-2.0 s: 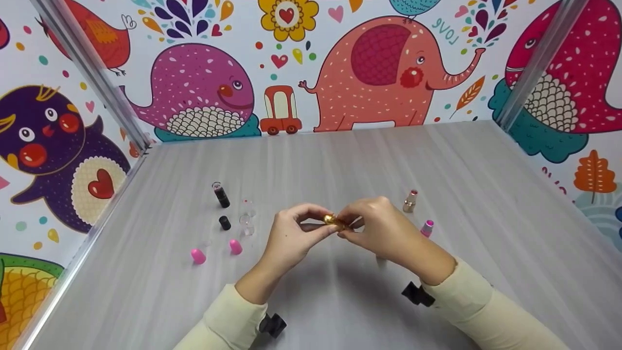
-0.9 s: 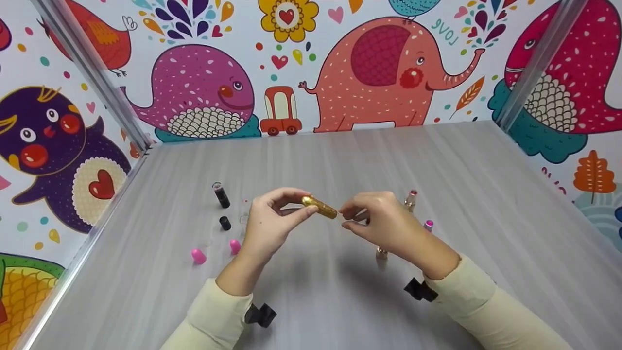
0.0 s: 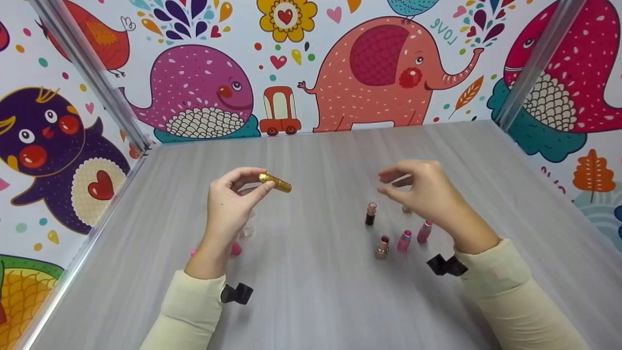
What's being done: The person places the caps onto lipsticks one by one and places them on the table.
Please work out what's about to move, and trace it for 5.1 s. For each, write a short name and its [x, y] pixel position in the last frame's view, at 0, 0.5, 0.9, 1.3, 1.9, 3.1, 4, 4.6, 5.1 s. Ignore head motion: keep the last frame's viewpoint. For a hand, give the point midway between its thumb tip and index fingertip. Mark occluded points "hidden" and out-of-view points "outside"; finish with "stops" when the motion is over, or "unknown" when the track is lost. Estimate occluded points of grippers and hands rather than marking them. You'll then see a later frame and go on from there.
gold bullet-shaped lipstick: [275, 182] [254, 176] [241, 176] [242, 182] [247, 182] [252, 190] stops
left hand: [268, 182] [249, 175] [236, 175] [238, 177] [247, 180] [251, 189] [245, 182] [244, 200] [249, 206]
right hand: [377, 189] [406, 177] [418, 184] [420, 198] [408, 210] stops

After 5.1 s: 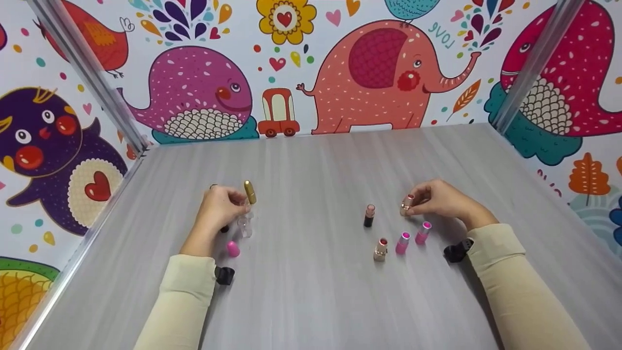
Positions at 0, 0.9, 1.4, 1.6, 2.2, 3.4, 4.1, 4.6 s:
rose-gold lipstick: [406, 205] [406, 205] [407, 204] [407, 204] [411, 192] [379, 202] [358, 216] [353, 222]
clear lipstick cap: [245, 209] [244, 206] [241, 190] [246, 182] [259, 173] [295, 183] [318, 197] [332, 207]
left hand: [247, 208] [243, 208] [241, 192] [246, 187] [262, 177] [295, 186] [317, 201] [330, 211]
right hand: [405, 215] [404, 215] [404, 215] [405, 214] [408, 203] [378, 213] [359, 225] [352, 232]

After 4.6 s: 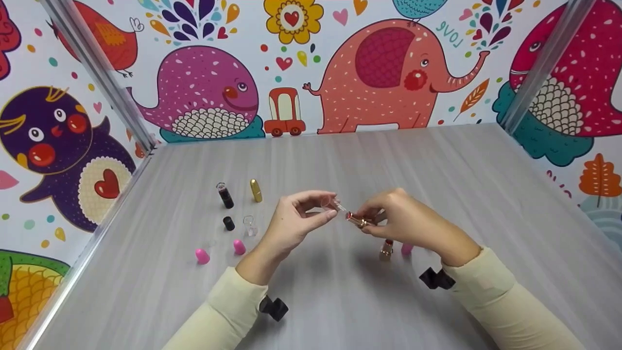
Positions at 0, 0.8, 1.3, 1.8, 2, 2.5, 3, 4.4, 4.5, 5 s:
rose-gold lipstick: [359, 222] [350, 221] [349, 220] [351, 221] [351, 220] [348, 217] [337, 210] [297, 195] [294, 193] [285, 195]
clear lipstick cap: [338, 206] [341, 212] [343, 212] [344, 213] [344, 214] [341, 210] [328, 200] [292, 185] [291, 184] [281, 185]
left hand: [336, 210] [342, 217] [343, 218] [345, 219] [345, 218] [343, 215] [328, 202] [295, 187] [293, 187] [283, 189]
right hand: [358, 231] [350, 233] [349, 232] [350, 232] [350, 231] [347, 229] [352, 221] [405, 199] [409, 199] [422, 209]

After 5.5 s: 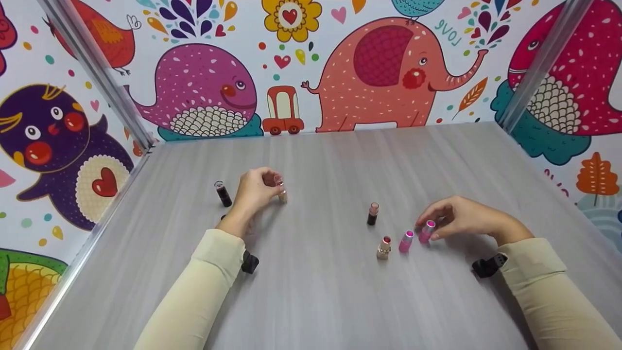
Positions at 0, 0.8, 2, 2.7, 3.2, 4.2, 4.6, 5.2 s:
pink lipstick cap: [237, 245] [237, 245] [237, 245] [237, 245] [237, 245] [240, 246] [244, 244] [244, 233]
left hand: [282, 188] [281, 187] [268, 176] [245, 187] [237, 221] [243, 253] [246, 247] [244, 237]

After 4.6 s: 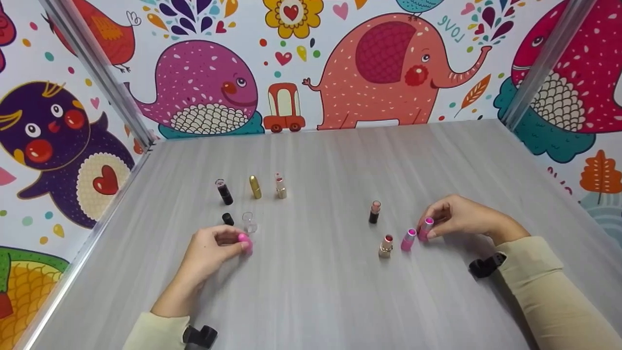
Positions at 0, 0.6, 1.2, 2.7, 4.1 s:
pink lipstick: [426, 227] [427, 220] [425, 206] [367, 211] [354, 211]
pink lipstick cap: [245, 242] [245, 232] [259, 223] [319, 202] [340, 205]
left hand: [247, 246] [246, 235] [260, 226] [320, 205] [343, 209]
right hand: [423, 237] [426, 228] [421, 215] [365, 222] [349, 222]

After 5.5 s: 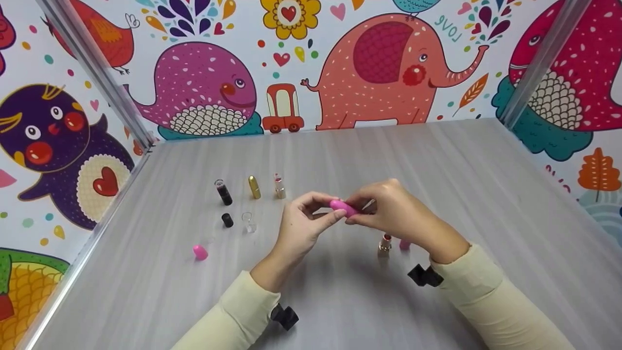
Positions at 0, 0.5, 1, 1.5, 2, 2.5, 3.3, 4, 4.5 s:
pink lipstick: [351, 212] [351, 212] [351, 213] [350, 214] [349, 212] [341, 202] [326, 186] [322, 189] [316, 190]
pink lipstick cap: [339, 206] [340, 207] [339, 207] [339, 208] [336, 204] [325, 193] [318, 176] [318, 178] [314, 179]
left hand: [342, 211] [342, 212] [343, 212] [343, 213] [340, 208] [326, 196] [320, 179] [321, 183] [317, 184]
right hand: [343, 222] [343, 223] [343, 225] [344, 226] [343, 222] [354, 210] [378, 199] [401, 233] [403, 247]

